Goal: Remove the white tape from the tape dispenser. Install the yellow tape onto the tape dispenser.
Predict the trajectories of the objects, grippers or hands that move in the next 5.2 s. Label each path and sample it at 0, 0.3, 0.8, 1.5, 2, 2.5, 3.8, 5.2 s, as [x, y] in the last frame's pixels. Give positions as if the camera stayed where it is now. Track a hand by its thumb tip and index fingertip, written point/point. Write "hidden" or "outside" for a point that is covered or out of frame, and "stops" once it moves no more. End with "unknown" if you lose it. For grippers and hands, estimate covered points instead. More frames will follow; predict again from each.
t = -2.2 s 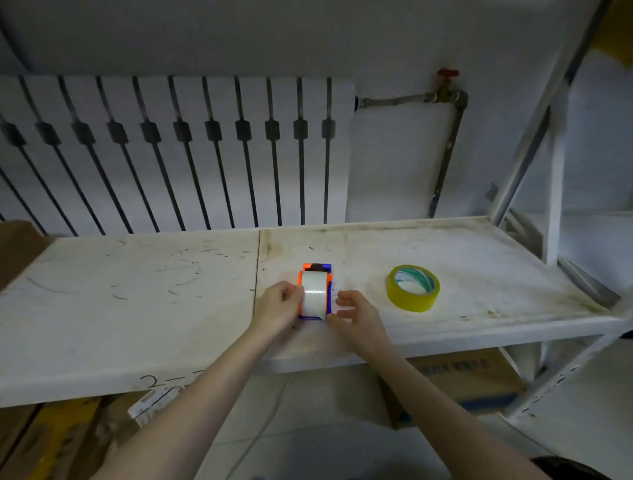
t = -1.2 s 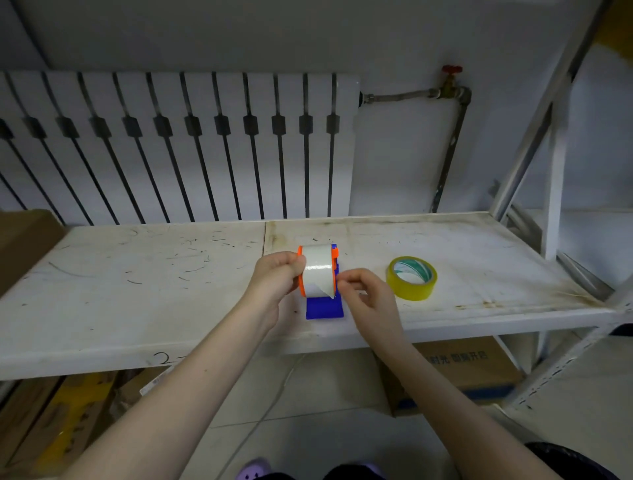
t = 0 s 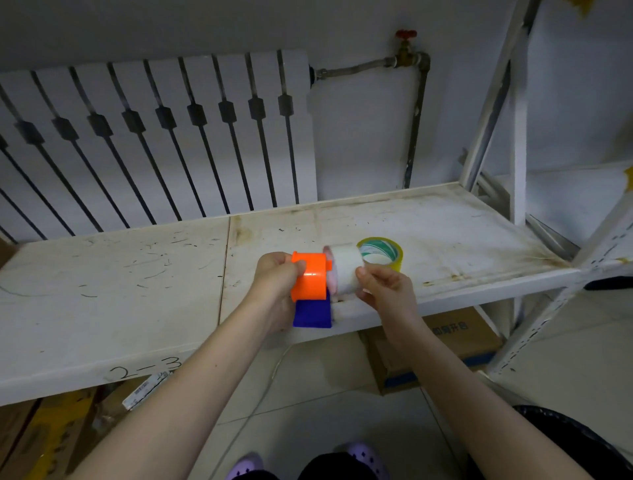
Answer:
orange and blue tape dispenser: [311, 286] [309, 283] [310, 284] [291, 276] [254, 271] [223, 254] [259, 282] [279, 284]
white tape roll: [344, 269] [382, 238] [446, 248] stops
yellow tape roll: [381, 254] [381, 254] [381, 254] [377, 257] [319, 237] [274, 251] [284, 284] [266, 293]
left hand: [303, 261]/[301, 260] [298, 266]/[300, 265] [298, 273]/[298, 273] [277, 273]/[280, 269] [248, 276]/[250, 274] [224, 267]/[226, 257] [264, 288]/[267, 279] [283, 315]/[264, 295]
right hand: [360, 270]/[360, 266] [399, 248]/[394, 242] [451, 254]/[446, 251] [372, 274]/[376, 257] [333, 239]/[326, 244] [282, 252]/[273, 256] [298, 282]/[295, 290] [297, 326]/[299, 318]

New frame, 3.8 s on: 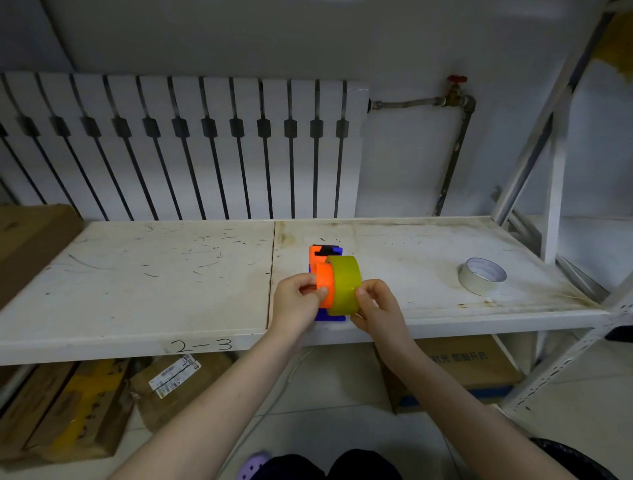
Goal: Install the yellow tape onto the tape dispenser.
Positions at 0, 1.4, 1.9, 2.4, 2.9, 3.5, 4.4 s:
orange and blue tape dispenser: [323, 280] [343, 284] [338, 297] [337, 293] [344, 300] [336, 301] [336, 300]
yellow tape roll: [343, 285] [330, 290] [325, 309] [322, 306] [323, 307] [329, 313] [332, 313]
left hand: [325, 286]/[327, 279] [344, 311]/[323, 292] [335, 337]/[325, 311] [335, 332]/[328, 308] [317, 328]/[323, 315] [311, 313]/[322, 310] [323, 310]/[322, 305]
right hand: [357, 285]/[355, 291] [346, 325]/[345, 319] [359, 297]/[355, 287] [321, 294]/[319, 282] [338, 326]/[326, 328] [315, 302]/[326, 290] [327, 337]/[337, 284]

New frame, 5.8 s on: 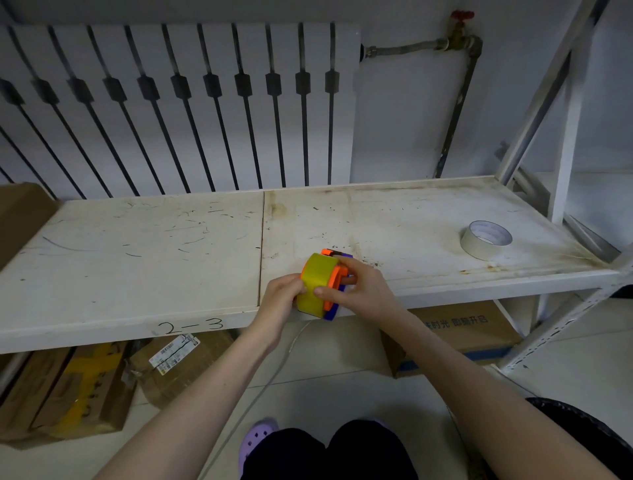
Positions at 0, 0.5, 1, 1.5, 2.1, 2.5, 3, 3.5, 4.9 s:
left hand: [308, 287]/[319, 288] [305, 276]/[306, 284] [303, 286]/[319, 283] [307, 267]/[309, 275] [304, 288]/[319, 280] [310, 281]/[322, 280] [310, 280]/[315, 279] [311, 267]/[314, 275] [311, 294]/[325, 286]
right hand: [315, 288]/[327, 258] [315, 305]/[313, 284] [315, 303]/[324, 254] [318, 296]/[327, 255] [326, 270]/[331, 261] [325, 275]/[319, 265] [317, 283]/[326, 250] [329, 293]/[332, 289] [316, 322]/[331, 258]

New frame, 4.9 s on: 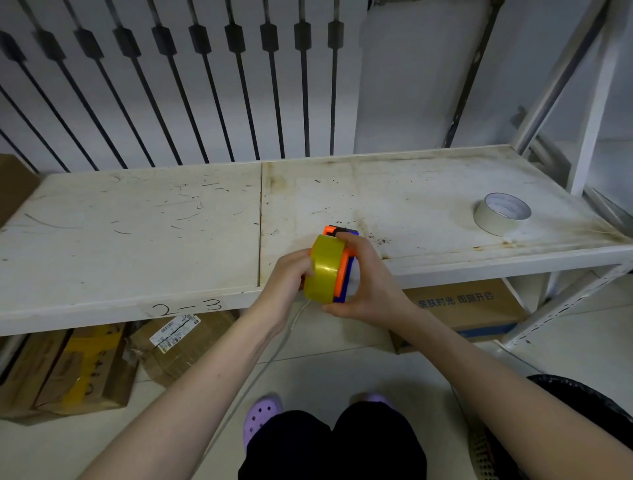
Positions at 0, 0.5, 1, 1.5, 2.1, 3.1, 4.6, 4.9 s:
orange and blue tape dispenser: [337, 263] [338, 262] [340, 266] [340, 264] [341, 263] [342, 260] [320, 245] [319, 244]
yellow tape roll: [324, 268] [324, 270] [326, 272] [326, 270] [326, 270] [327, 268] [345, 259] [348, 258]
left hand: [316, 273]/[330, 265] [317, 257]/[318, 263] [320, 265]/[330, 262] [317, 279]/[340, 260] [315, 259]/[324, 261] [312, 259]/[324, 258] [340, 281]/[340, 268] [344, 275]/[341, 266]
right hand: [321, 303]/[337, 234] [317, 298]/[335, 235] [320, 306]/[335, 242] [319, 304]/[337, 238] [319, 304]/[337, 238] [321, 303]/[337, 237] [354, 254]/[351, 255] [355, 261]/[350, 246]

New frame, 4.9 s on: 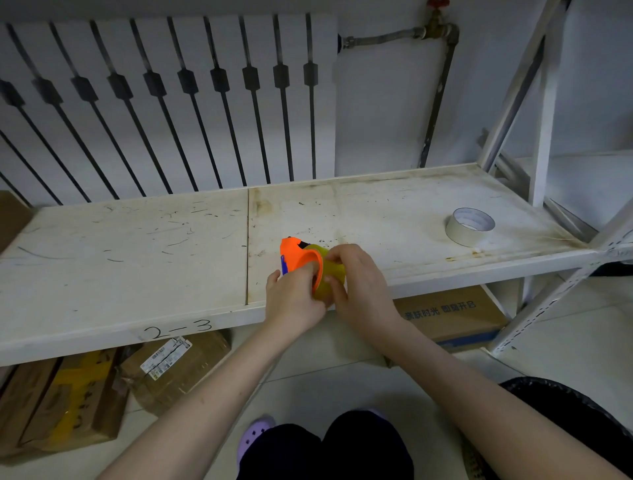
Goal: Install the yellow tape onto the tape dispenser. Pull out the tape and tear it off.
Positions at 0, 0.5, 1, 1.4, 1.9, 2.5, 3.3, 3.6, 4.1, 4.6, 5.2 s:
orange and blue tape dispenser: [300, 262] [301, 263] [304, 260] [304, 261] [301, 261] [306, 271] [316, 280] [318, 278] [311, 278] [307, 277] [296, 275]
yellow tape roll: [326, 273] [326, 266] [332, 266] [330, 273] [318, 269] [316, 276] [303, 272] [302, 268] [297, 266] [283, 274] [273, 265]
left hand: [325, 290]/[321, 281] [337, 290]/[334, 279] [337, 290]/[334, 278] [336, 288]/[331, 277] [312, 292]/[305, 283] [329, 296]/[307, 285] [327, 267]/[301, 265] [317, 270]/[295, 247] [316, 267]/[300, 248] [289, 276]/[279, 253] [274, 270]/[268, 242]
right hand: [333, 276]/[327, 263] [335, 277]/[331, 261] [341, 278]/[333, 254] [342, 261]/[335, 242] [330, 265]/[331, 271] [326, 235]/[331, 235] [300, 189]/[302, 190] [294, 200]/[300, 188] [276, 179]/[277, 171] [368, 212]/[376, 207] [376, 232]/[382, 230]

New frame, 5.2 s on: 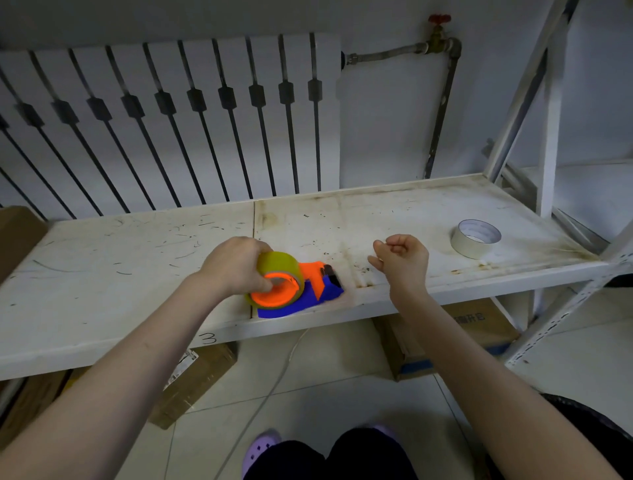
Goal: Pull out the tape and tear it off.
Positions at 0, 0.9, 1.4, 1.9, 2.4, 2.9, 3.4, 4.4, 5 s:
orange and blue tape dispenser: [300, 289] [318, 293] [320, 294] [319, 296] [320, 300] [321, 303] [319, 300] [320, 292] [321, 293]
yellow tape roll: [277, 279] [270, 272] stops
left hand: [278, 284]/[272, 256] [321, 276]/[326, 274] [316, 278]/[333, 278] [315, 275]/[333, 282] [316, 277]/[331, 291] [321, 280]/[332, 291] [337, 288]/[333, 285] [327, 277]/[330, 274] [338, 297]/[330, 276]
right hand: [379, 245]/[385, 244] [374, 268]/[390, 262] [381, 286]/[391, 275] [385, 287]/[396, 275] [387, 305]/[398, 295] [382, 312]/[394, 304] [386, 297]/[399, 293] [372, 266]/[378, 260] [384, 281]/[392, 281]

